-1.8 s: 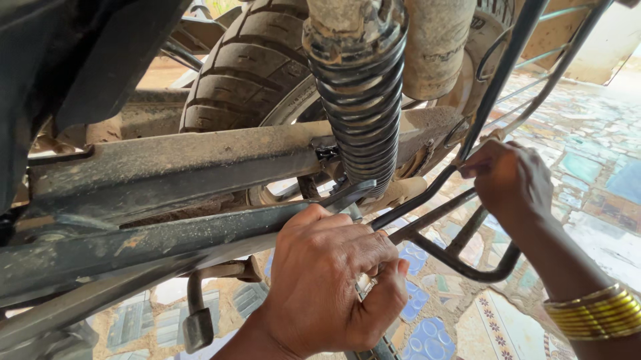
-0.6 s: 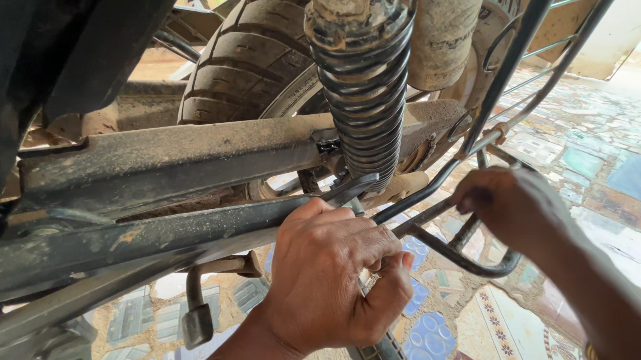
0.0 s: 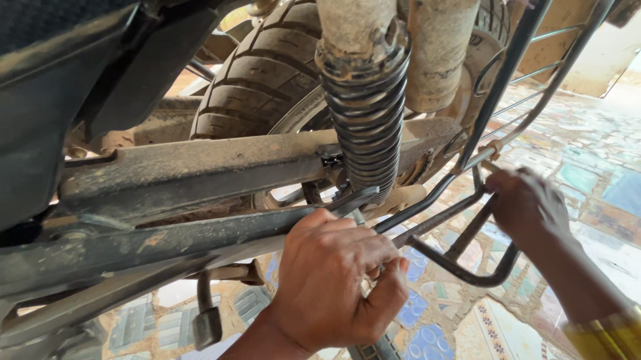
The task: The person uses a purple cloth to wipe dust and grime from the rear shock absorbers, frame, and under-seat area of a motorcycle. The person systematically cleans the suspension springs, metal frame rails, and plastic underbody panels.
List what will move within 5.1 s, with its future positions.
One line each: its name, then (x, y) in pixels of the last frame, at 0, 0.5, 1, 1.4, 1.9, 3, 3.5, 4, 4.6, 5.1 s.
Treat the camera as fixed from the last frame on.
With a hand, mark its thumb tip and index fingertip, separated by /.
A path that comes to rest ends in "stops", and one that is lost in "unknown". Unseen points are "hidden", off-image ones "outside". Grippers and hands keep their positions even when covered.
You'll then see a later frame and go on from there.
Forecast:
purple cloth: (493, 194) (489, 204) (493, 208) (495, 207) (483, 211) hidden hidden (381, 195) (342, 236) (303, 244)
left hand: (398, 268)/(388, 275) (397, 267)/(389, 275) (393, 270)/(390, 273) (391, 259)/(386, 268) (393, 264)/(385, 272) (391, 262)/(382, 269) (389, 263)/(380, 267) (339, 250)/(324, 208) (301, 258)/(328, 252) (272, 234)/(313, 231)
right hand: (501, 186)/(486, 182) (488, 204)/(475, 206) (495, 218)/(485, 206) (492, 198)/(476, 202) (480, 219)/(472, 213) (472, 255)/(486, 270) (395, 291)/(390, 258) (376, 208)/(367, 184) (341, 252)/(338, 233) (334, 244)/(299, 223)

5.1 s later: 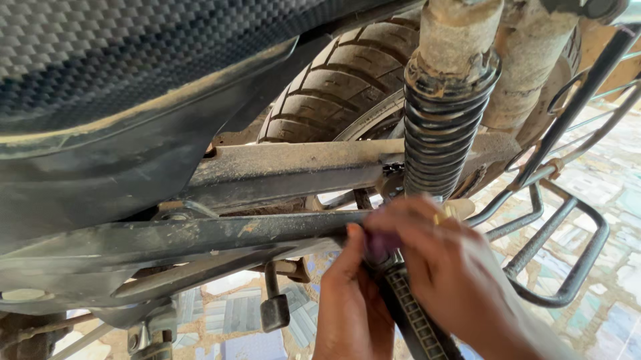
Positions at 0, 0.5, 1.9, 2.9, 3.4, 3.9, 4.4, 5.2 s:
purple cloth: (381, 238) hidden hidden (367, 205) (309, 204) (268, 200) (221, 196) hidden
left hand: (347, 227)/(382, 228) (348, 229)/(358, 222) (229, 268)/(236, 196) (249, 264)/(240, 233) (291, 239)/(250, 204) (278, 256)/(288, 189) (156, 167)/(182, 106) (107, 132)/(148, 91)
right hand: (409, 242)/(380, 219) (375, 234)/(348, 202) (271, 210)/(267, 195) (356, 214)/(342, 213) (305, 206)/(286, 205) (290, 213)/(266, 203) (218, 217)/(202, 212) (232, 242)/(263, 232)

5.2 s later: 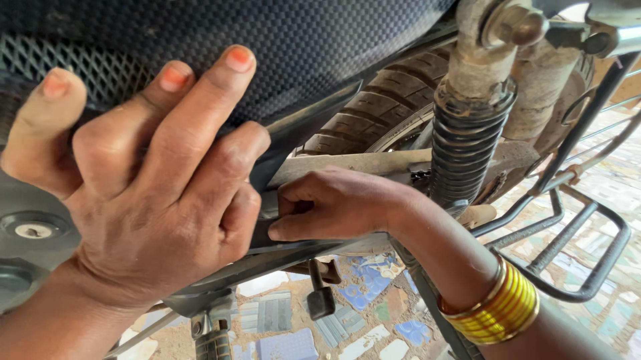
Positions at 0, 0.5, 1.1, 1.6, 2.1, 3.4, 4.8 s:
purple cloth: hidden hidden (418, 197) (296, 178) (284, 187) hidden (281, 189)
left hand: (224, 155)/(245, 125) (229, 152)/(239, 128) (256, 221)/(274, 179) (264, 234)/(262, 203) (275, 243)/(265, 207) (283, 247)/(264, 209) (297, 249)/(297, 205)
right hand: (283, 236)/(303, 228) (308, 203)/(308, 217) (401, 202)/(403, 199) (296, 181)/(286, 163) (295, 191)/(273, 174) (294, 197)/(280, 186) (300, 184)/(279, 176)

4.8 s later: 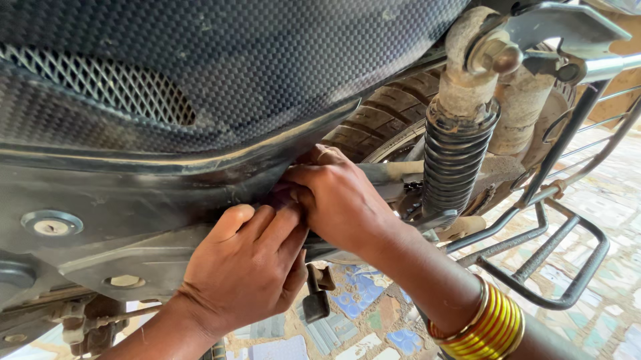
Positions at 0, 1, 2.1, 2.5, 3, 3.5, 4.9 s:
purple cloth: (285, 196) (369, 155) (393, 145) (356, 171) (388, 157) (398, 148) hidden
left hand: (299, 253)/(300, 211) (303, 252)/(304, 214) (307, 253)/(305, 216) (309, 253)/(306, 217) (312, 254)/(312, 215) (353, 249)/(350, 175) (377, 249)/(358, 165)
right hand: (303, 192)/(284, 184) (382, 184)/(379, 184) (383, 171)/(383, 162) (366, 179)/(366, 174) (387, 202)/(384, 180) (385, 200)/(388, 198) (394, 173)/(394, 150)

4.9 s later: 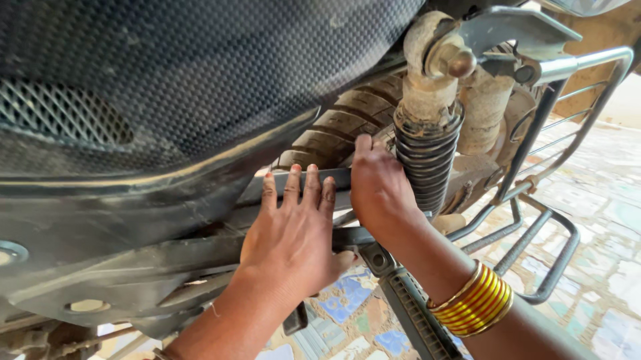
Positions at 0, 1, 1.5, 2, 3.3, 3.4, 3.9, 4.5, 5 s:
purple cloth: hidden (354, 160) (322, 176) (297, 188) hidden hidden hidden hidden (337, 184)
left hand: (351, 257)/(329, 173) (332, 264)/(310, 208) (331, 264)/(307, 238) (313, 262)/(295, 244) (309, 259)/(296, 240) (311, 259)/(299, 230) (309, 264)/(297, 237) (312, 265)/(303, 224) (269, 289)/(273, 239)
right hand: (368, 179)/(366, 156) (344, 165)/(357, 161) (325, 172)/(326, 166) (299, 188)/(298, 180) (368, 201)/(372, 185) (371, 202)/(372, 201) (348, 188)/(351, 179) (342, 195)/(354, 182) (324, 191)/(326, 185)

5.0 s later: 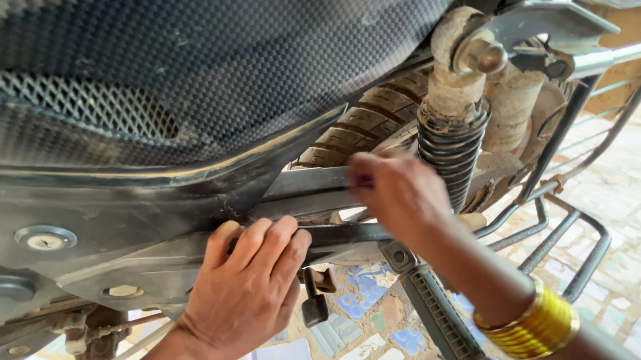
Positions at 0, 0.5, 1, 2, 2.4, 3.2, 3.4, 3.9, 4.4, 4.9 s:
purple cloth: (364, 181) (286, 210) (254, 215) (284, 210) (295, 208) (347, 214) (277, 216) (314, 214) (279, 217) (240, 220)
left hand: (297, 279)/(302, 231) (297, 287)/(303, 239) (286, 269)/(297, 243) (287, 268)/(294, 248) (286, 268)/(287, 253) (288, 265)/(291, 254) (289, 268)/(290, 256) (286, 269)/(290, 256) (283, 310)/(299, 291) (284, 313)/(285, 267)
right hand: (351, 187)/(353, 181) (299, 208)/(315, 199) (268, 205)/(280, 193) (384, 201)/(396, 185) (306, 197)/(321, 190) (345, 202)/(354, 194) (288, 205)/(303, 198) (309, 207)/(324, 197) (336, 222)/(351, 212) (257, 223)/(262, 222)

